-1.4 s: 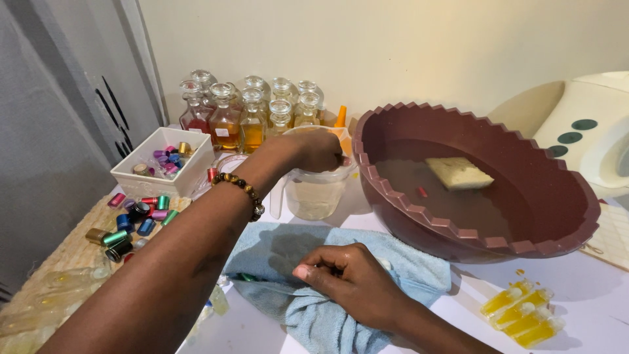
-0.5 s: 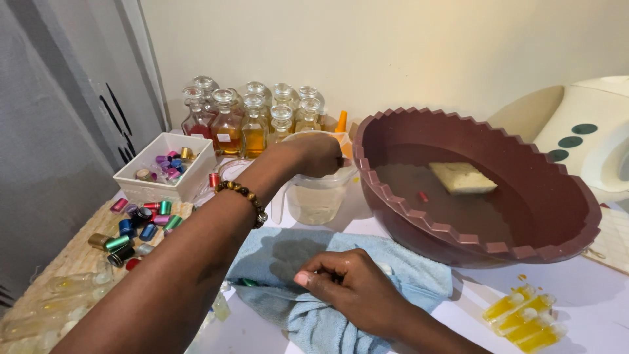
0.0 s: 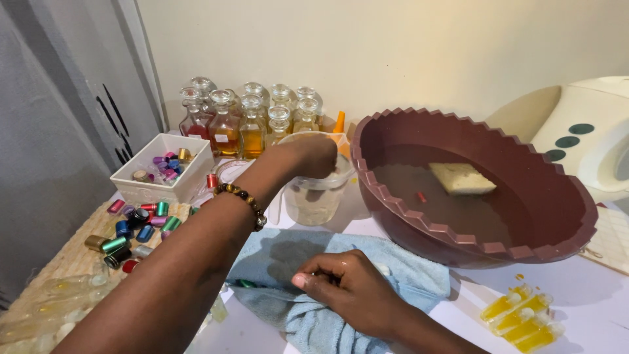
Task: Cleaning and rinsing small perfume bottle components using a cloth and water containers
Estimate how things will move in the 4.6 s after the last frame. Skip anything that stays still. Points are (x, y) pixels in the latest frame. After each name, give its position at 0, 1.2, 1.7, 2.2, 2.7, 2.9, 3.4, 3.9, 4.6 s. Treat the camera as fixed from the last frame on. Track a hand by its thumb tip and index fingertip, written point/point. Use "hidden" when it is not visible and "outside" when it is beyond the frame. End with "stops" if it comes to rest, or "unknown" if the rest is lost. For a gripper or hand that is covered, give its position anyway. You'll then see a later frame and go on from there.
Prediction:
small clear perfume bottle part: hidden hidden hidden hidden hidden hidden (339, 163) (326, 171) (308, 196)
left hand: (328, 166)/(320, 175) (332, 168)/(325, 171) (338, 169)/(324, 173) (331, 175)/(326, 182) (328, 171)/(322, 173) (339, 170)/(328, 173) (343, 163)/(328, 172) (321, 172)/(331, 173) (322, 207)/(323, 195)

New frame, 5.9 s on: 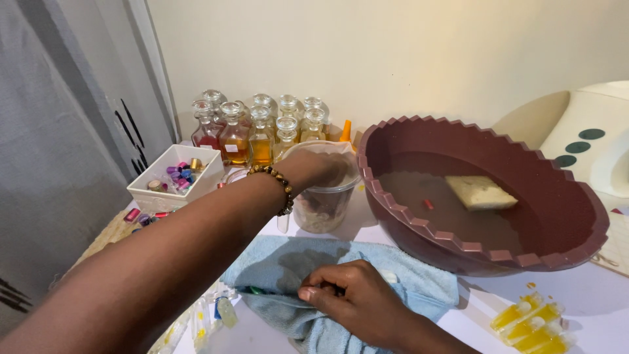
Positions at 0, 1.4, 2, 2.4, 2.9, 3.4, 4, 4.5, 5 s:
left hand: (355, 166)/(344, 168) (339, 171)/(341, 169) (335, 167)/(328, 172) (336, 169)/(319, 170) (326, 188)/(335, 177) (326, 169)/(320, 179) (321, 173)/(323, 175) (325, 163)/(330, 173) (338, 176)/(320, 179)

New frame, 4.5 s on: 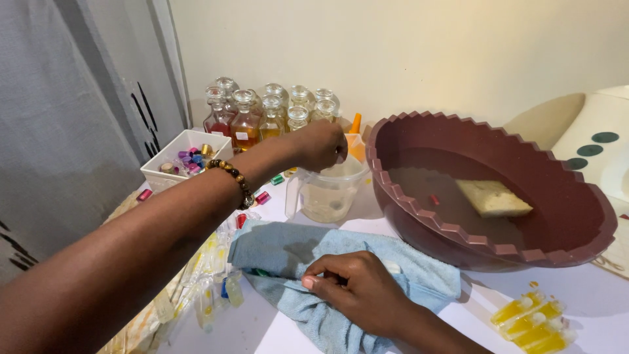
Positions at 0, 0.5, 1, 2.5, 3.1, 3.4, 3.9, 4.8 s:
left hand: (334, 155)/(339, 165) (346, 168)/(328, 171) (344, 170)/(324, 179) (333, 162)/(332, 169) (333, 160)/(331, 158) (341, 158)/(330, 164) (341, 166)/(332, 159) (341, 164)/(338, 169)

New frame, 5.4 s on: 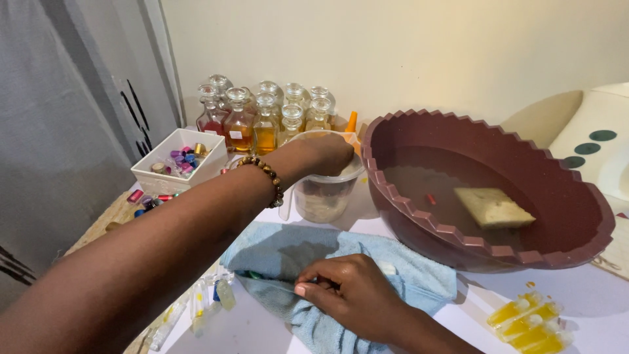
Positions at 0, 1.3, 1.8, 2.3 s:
small clear perfume bottle part: hidden (339, 148) (406, 141) (443, 184)
left hand: (341, 162)/(336, 168) (340, 145)/(331, 146) (398, 142)/(406, 138) (430, 179)/(441, 186)
right hand: (298, 287)/(299, 290) (296, 287)/(297, 291) (297, 289)/(296, 289) (317, 295)/(323, 296)

